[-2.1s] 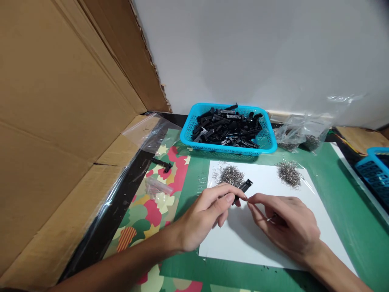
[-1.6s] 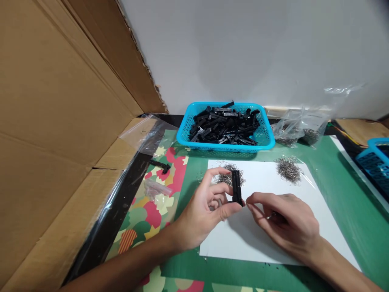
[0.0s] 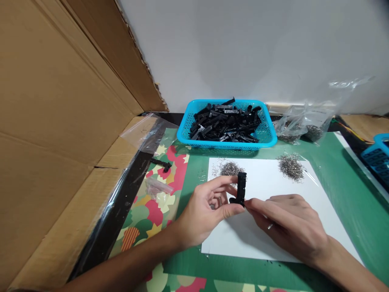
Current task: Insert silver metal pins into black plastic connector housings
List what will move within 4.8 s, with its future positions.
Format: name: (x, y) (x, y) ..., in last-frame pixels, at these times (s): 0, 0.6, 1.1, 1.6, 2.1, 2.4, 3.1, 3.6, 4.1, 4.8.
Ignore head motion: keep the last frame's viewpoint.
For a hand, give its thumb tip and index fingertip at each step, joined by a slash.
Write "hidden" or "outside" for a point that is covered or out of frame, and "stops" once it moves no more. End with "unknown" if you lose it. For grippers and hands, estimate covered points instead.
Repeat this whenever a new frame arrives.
black plastic connector housing: (241, 189) (241, 190) (240, 192) (247, 194) (250, 195) (249, 200) (246, 212) (247, 212) (244, 209) (244, 200)
thin metal pin-pushing tool: (270, 227) (266, 228) (268, 229) (269, 222) (266, 219) (261, 214) (252, 205) (253, 207) (261, 201) (290, 191)
left hand: (249, 210)/(241, 181) (249, 207)/(242, 183) (251, 209)/(245, 195) (239, 199)/(248, 192) (240, 209)/(238, 193) (238, 207)/(241, 202) (244, 216)/(245, 212) (245, 215)/(246, 212) (247, 215)/(244, 207) (239, 200)/(244, 198)
right hand: (259, 211)/(249, 216) (261, 212)/(249, 216) (262, 210)/(244, 205) (262, 205)/(248, 206) (261, 203)/(250, 206) (262, 199)/(250, 188) (246, 179)/(253, 209) (247, 179)/(255, 209) (261, 172)/(259, 203) (319, 152)/(288, 194)

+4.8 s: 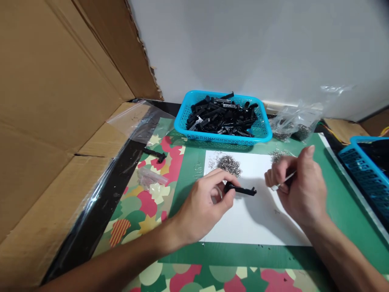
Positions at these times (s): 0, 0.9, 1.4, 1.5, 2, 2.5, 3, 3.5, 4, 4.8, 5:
black plastic connector housing: (241, 190) (243, 189) (240, 186) (243, 187) (242, 196) (230, 190) (232, 178) (233, 181) (232, 182) (243, 183) (242, 183)
thin metal pin-pushing tool: (284, 180) hidden hidden hidden hidden hidden hidden hidden hidden hidden (281, 230)
left hand: (236, 190)/(241, 189) (239, 189)/(237, 188) (240, 190)/(238, 190) (242, 191)/(242, 191) (250, 209)/(245, 207) (237, 195)/(231, 197) (232, 182)/(229, 192) (237, 186)/(235, 192) (235, 185)/(233, 195) (242, 197)/(240, 172) (246, 206)/(236, 170)
right hand: (312, 144)/(282, 184) (277, 207)/(275, 213) (273, 211)/(272, 216) (273, 212)/(272, 216) (248, 204)/(253, 206) (232, 194)/(236, 193) (236, 185)/(235, 190) (242, 189)/(238, 198) (237, 186)/(234, 192) (250, 193)/(248, 198) (250, 199)/(246, 203)

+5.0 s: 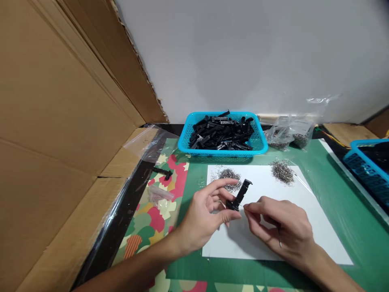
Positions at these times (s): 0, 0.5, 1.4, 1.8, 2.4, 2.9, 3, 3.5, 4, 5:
black plastic connector housing: (241, 195) (241, 197) (246, 199) (243, 206) (244, 219) (243, 220) (243, 220) (242, 221) (246, 203) (231, 182)
thin metal pin-pushing tool: (280, 243) (270, 246) (270, 232) (264, 225) (255, 211) (251, 214) (251, 214) (244, 222) (300, 172) hidden
left hand: (245, 219)/(236, 183) (246, 218)/(238, 191) (243, 210)/(247, 194) (240, 211)/(240, 205) (245, 221)/(247, 218) (245, 220)/(250, 221) (246, 222)/(250, 221) (244, 222)/(248, 228) (237, 206)/(237, 203) (228, 194)/(223, 192)
right hand: (250, 211)/(245, 216) (249, 216)/(242, 218) (254, 207)/(246, 207) (259, 206)/(249, 204) (251, 187)/(257, 226) (242, 191)/(256, 228) (240, 190)/(256, 228) (236, 191)/(257, 230) (316, 156)/(279, 150) (278, 185)/(272, 185)

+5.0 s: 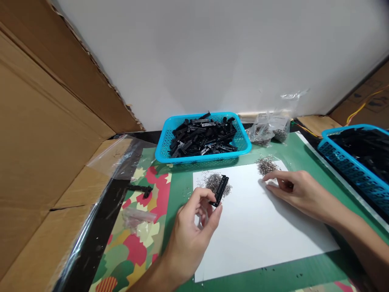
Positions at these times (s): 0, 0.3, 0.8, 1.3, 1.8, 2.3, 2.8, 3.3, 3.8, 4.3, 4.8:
black plastic connector housing: (221, 191) (222, 192) (223, 193) (224, 194) (226, 195) (227, 195) (227, 197) (231, 200) (236, 209) (232, 212) (232, 211)
left hand: (219, 206)/(213, 204) (220, 207)/(216, 205) (221, 208)/(219, 207) (222, 212)/(220, 210) (221, 212)/(221, 210) (223, 213)/(222, 210) (223, 216)/(223, 214) (226, 219)/(228, 217) (234, 227)/(243, 207) (236, 229)/(241, 232) (234, 227)/(239, 231)
right hand: (268, 185)/(262, 186) (269, 183)/(265, 183) (268, 183)/(264, 184) (268, 185)/(261, 185) (265, 183)/(266, 187) (273, 171)/(274, 172) (280, 166)/(281, 169) (271, 171)/(274, 177) (248, 200)/(252, 209) (238, 218)/(242, 225) (241, 219)/(245, 229)

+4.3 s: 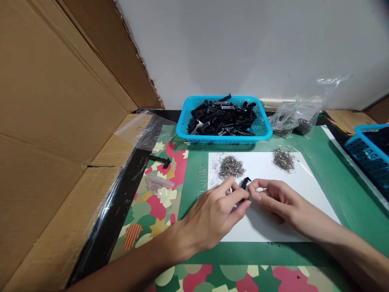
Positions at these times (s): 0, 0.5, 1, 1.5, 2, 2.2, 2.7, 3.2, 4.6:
black plastic connector housing: (243, 188) (243, 187) (247, 191) (244, 188) (248, 189) (248, 190) (248, 189) (252, 197) (255, 202)
thin metal pin-pushing tool: hidden hidden hidden hidden hidden hidden hidden (273, 187) (269, 195)
left hand: (246, 202)/(249, 206) (244, 200)/(248, 205) (249, 202)/(255, 192) (246, 198)/(254, 191) (247, 204)/(252, 196) (246, 203)/(252, 198) (246, 200)/(252, 199) (251, 208)/(255, 204) (247, 206)/(261, 207)
right hand: (250, 192)/(251, 200) (252, 194)/(253, 204) (257, 183)/(262, 193) (256, 182)/(260, 191) (256, 184)/(261, 193) (256, 184)/(261, 194) (254, 183)/(255, 189) (277, 177)/(263, 190) (279, 171)/(280, 203)

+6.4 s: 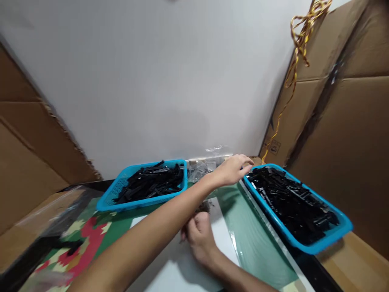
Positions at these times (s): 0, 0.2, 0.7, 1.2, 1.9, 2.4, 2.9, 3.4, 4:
black plastic connector housing: hidden hidden hidden hidden (147, 229) (167, 251) stops
left hand: (252, 168)/(255, 167) (211, 168)/(211, 170) (156, 179)/(155, 173) (145, 184)/(143, 177) (152, 230)/(162, 220) (160, 268)/(174, 258) (161, 265)/(173, 258) (161, 265)/(173, 259) (162, 266)/(175, 263)
right hand: (182, 209)/(178, 226) (210, 195)/(202, 222) (215, 203)/(206, 215) (202, 209)/(209, 219) (214, 222)/(219, 228) (213, 227)/(218, 233) (213, 224)/(219, 230) (212, 224)/(218, 228) (217, 225)/(223, 231)

